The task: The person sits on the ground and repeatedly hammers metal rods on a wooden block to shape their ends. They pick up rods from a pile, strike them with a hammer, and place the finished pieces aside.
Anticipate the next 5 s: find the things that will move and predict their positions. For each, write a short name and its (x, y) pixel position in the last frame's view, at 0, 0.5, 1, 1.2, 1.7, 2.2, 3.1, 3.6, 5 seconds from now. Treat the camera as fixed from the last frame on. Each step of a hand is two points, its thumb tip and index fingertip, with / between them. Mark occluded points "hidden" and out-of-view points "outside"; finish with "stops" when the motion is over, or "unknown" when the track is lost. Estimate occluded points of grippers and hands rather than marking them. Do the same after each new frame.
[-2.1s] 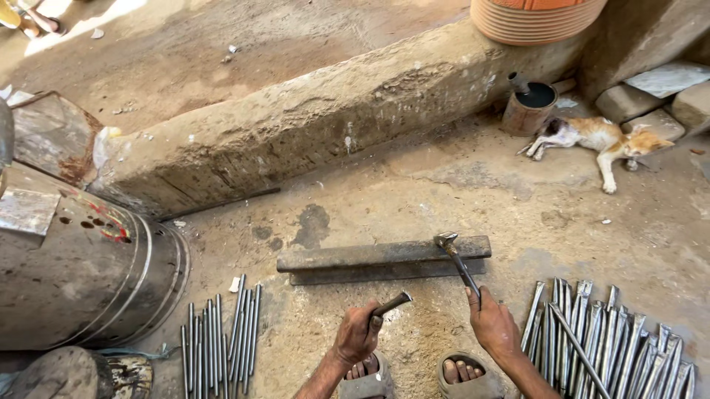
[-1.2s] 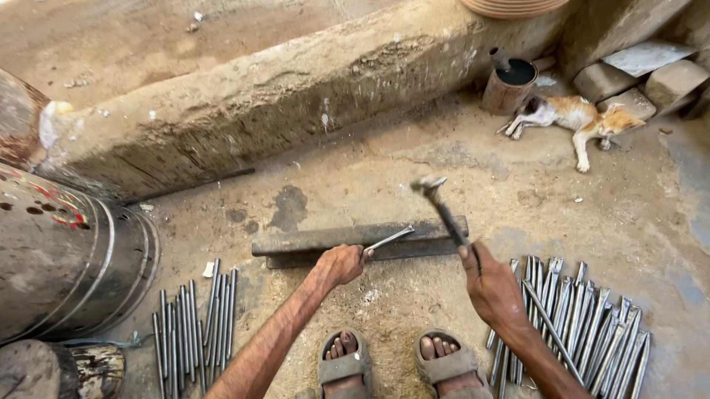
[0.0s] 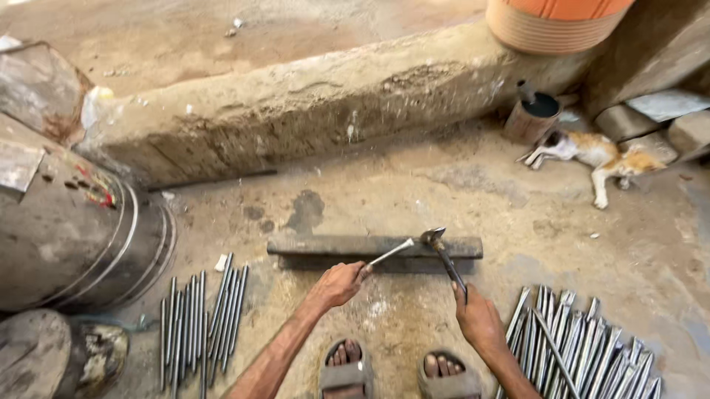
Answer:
hammer with dark handle: (447, 262) (453, 263) (461, 262) (484, 272) (458, 255) (454, 261) (452, 261) (459, 257) (444, 260)
steel rod with flattened tip: (385, 256) (376, 314) (401, 279) (414, 268) (409, 252) (403, 254) (395, 255) (398, 250) (390, 252)
left hand: (369, 270)/(363, 275) (369, 324)/(365, 330) (383, 298)/(377, 311) (398, 283)/(391, 288) (397, 261)/(392, 262) (390, 263)/(385, 263) (381, 264)/(375, 265) (388, 260)/(377, 262) (379, 263)/(371, 267)
right hand: (452, 287)/(460, 291) (463, 287)/(464, 298) (469, 289)/(470, 312) (490, 297)/(487, 318) (470, 281)/(473, 295) (461, 283)/(465, 303) (462, 295)/(464, 308) (467, 284)/(468, 300) (453, 284)/(458, 297)

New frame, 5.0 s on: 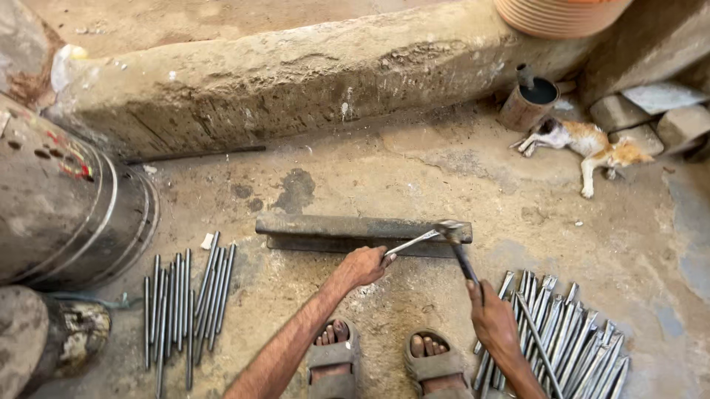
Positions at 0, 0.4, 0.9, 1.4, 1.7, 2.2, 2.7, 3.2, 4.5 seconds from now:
hammer with dark handle: (461, 257) (475, 252) (443, 255) (418, 248) (393, 259) (406, 241) (402, 232) (440, 236) (420, 225)
steel rod with flattened tip: (405, 246) (415, 261) (408, 259) (404, 308) hidden hidden hidden hidden hidden
steel rod: hidden hidden hidden hidden hidden (194, 273) (229, 259) (369, 219) (367, 226)
left hand: (394, 258)/(383, 260) (399, 289)/(398, 307) (401, 284)/(403, 303) (408, 311)/(396, 305) (232, 273)/(225, 271) (215, 285)/(195, 276) (235, 274)/(230, 275) (348, 232)/(341, 234) (348, 232)/(343, 233)
right hand: (472, 282)/(474, 294) (481, 280)/(484, 288) (437, 290)/(452, 282) (434, 282)/(439, 280) (403, 288)/(419, 284) (401, 275)/(420, 260) (395, 266)/(407, 258) (446, 264)/(443, 271) (425, 247)/(429, 256)

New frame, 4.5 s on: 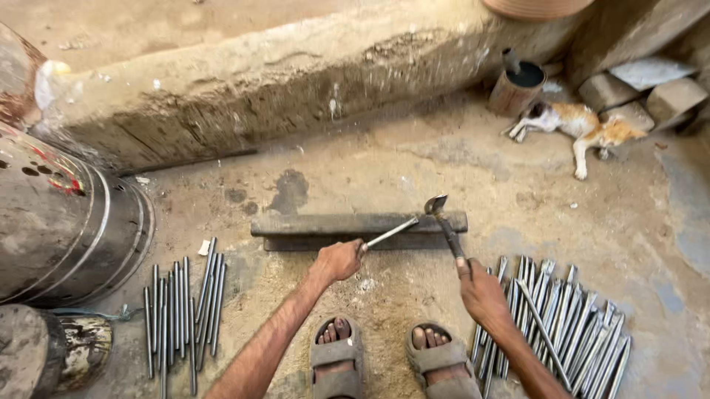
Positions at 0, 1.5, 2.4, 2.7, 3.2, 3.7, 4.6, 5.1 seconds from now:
hammer with dark handle: (449, 233) (441, 238) (459, 208) (434, 238) (433, 244) (438, 230) (464, 189) (437, 226)
steel rod: (386, 236) (385, 225) (386, 232) (378, 231) (375, 233) (375, 220) (375, 230) (367, 233)
left hand: (366, 245)/(360, 246) (366, 234)/(360, 238) (369, 238)/(356, 248) (365, 238)/(354, 248) (360, 235)/(348, 245) (363, 223)/(349, 236) (362, 235)/(347, 248) (354, 235)/(352, 246)
right hand: (458, 259)/(462, 268) (451, 267)/(454, 277) (476, 247)/(469, 261) (442, 260)/(446, 277) (443, 271)/(448, 278) (447, 253)/(453, 261) (464, 239)/(458, 250) (444, 249)/(450, 260)

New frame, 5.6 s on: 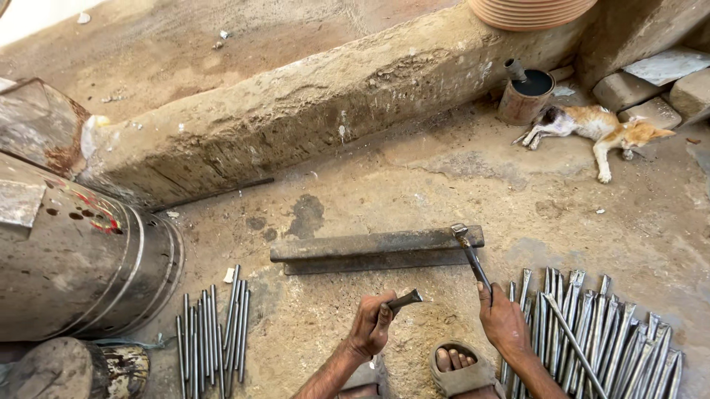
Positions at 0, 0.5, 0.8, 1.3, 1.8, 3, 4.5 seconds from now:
hammer with dark handle: (473, 259) (482, 256) (461, 254) (478, 245) (460, 263) (477, 253) (467, 253)
steel rod: (396, 304) (408, 252) (411, 251) (406, 254) (405, 253) (419, 251) (412, 251)
left hand: (387, 306)/(386, 318) (398, 266)/(386, 262) (400, 267)/(388, 267) (386, 269)/(381, 269) (386, 269)/(380, 268) (405, 267)/(395, 264) (395, 269)/(386, 268)
right hand: (483, 288)/(488, 296) (493, 286)/(493, 301) (478, 282)/(480, 294) (479, 279)/(475, 289) (476, 283)/(476, 285) (492, 285)/(494, 298) (481, 282)/(484, 294)

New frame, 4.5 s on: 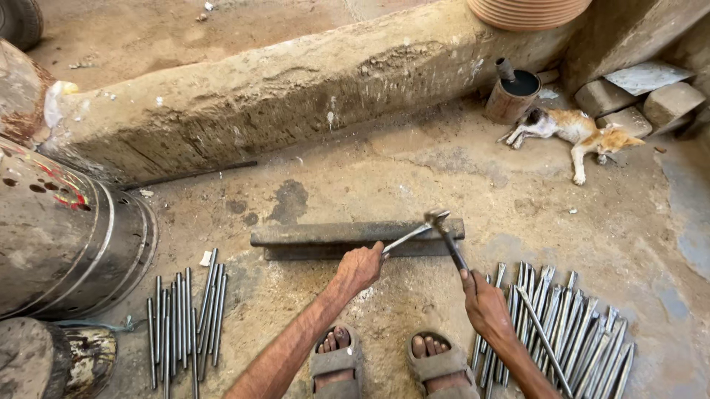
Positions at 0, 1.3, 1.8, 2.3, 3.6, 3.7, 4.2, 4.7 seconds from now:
hammer with dark handle: (451, 245) (396, 251) (399, 253) (402, 254) (418, 237) (421, 239) (433, 247) (440, 247)
steel rod: hidden hidden hidden hidden (194, 288) (222, 288) (317, 231) (372, 229)
right hand: (464, 273)/(465, 284) (386, 270)/(394, 262) unknown

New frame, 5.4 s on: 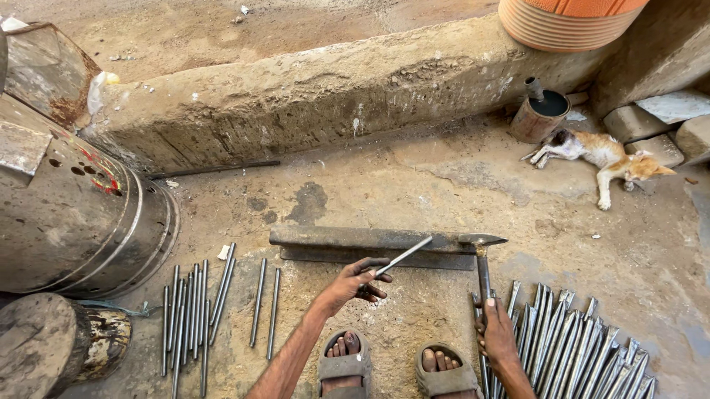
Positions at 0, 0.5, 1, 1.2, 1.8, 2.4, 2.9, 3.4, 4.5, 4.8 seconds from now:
hammer with dark handle: (484, 273) (466, 270) (494, 221) (503, 256) (452, 269) (467, 261) (459, 264) (565, 219) (481, 251) (446, 270)
left hand: (373, 271)/(384, 263) (385, 269)/(381, 273) (382, 264)/(380, 267) (378, 267)/(377, 269) (378, 268)/(377, 268) (380, 265)/(378, 266) (388, 265)/(375, 265) stops
right hand: (490, 301)/(478, 307) (477, 304)/(479, 306) (503, 270)/(500, 278) (492, 280)/(492, 284) (468, 283)/(470, 291) (473, 293)/(481, 302) (468, 296)/(474, 299) (540, 279)/(525, 274) (475, 284)/(479, 290) (456, 296)/(468, 296)

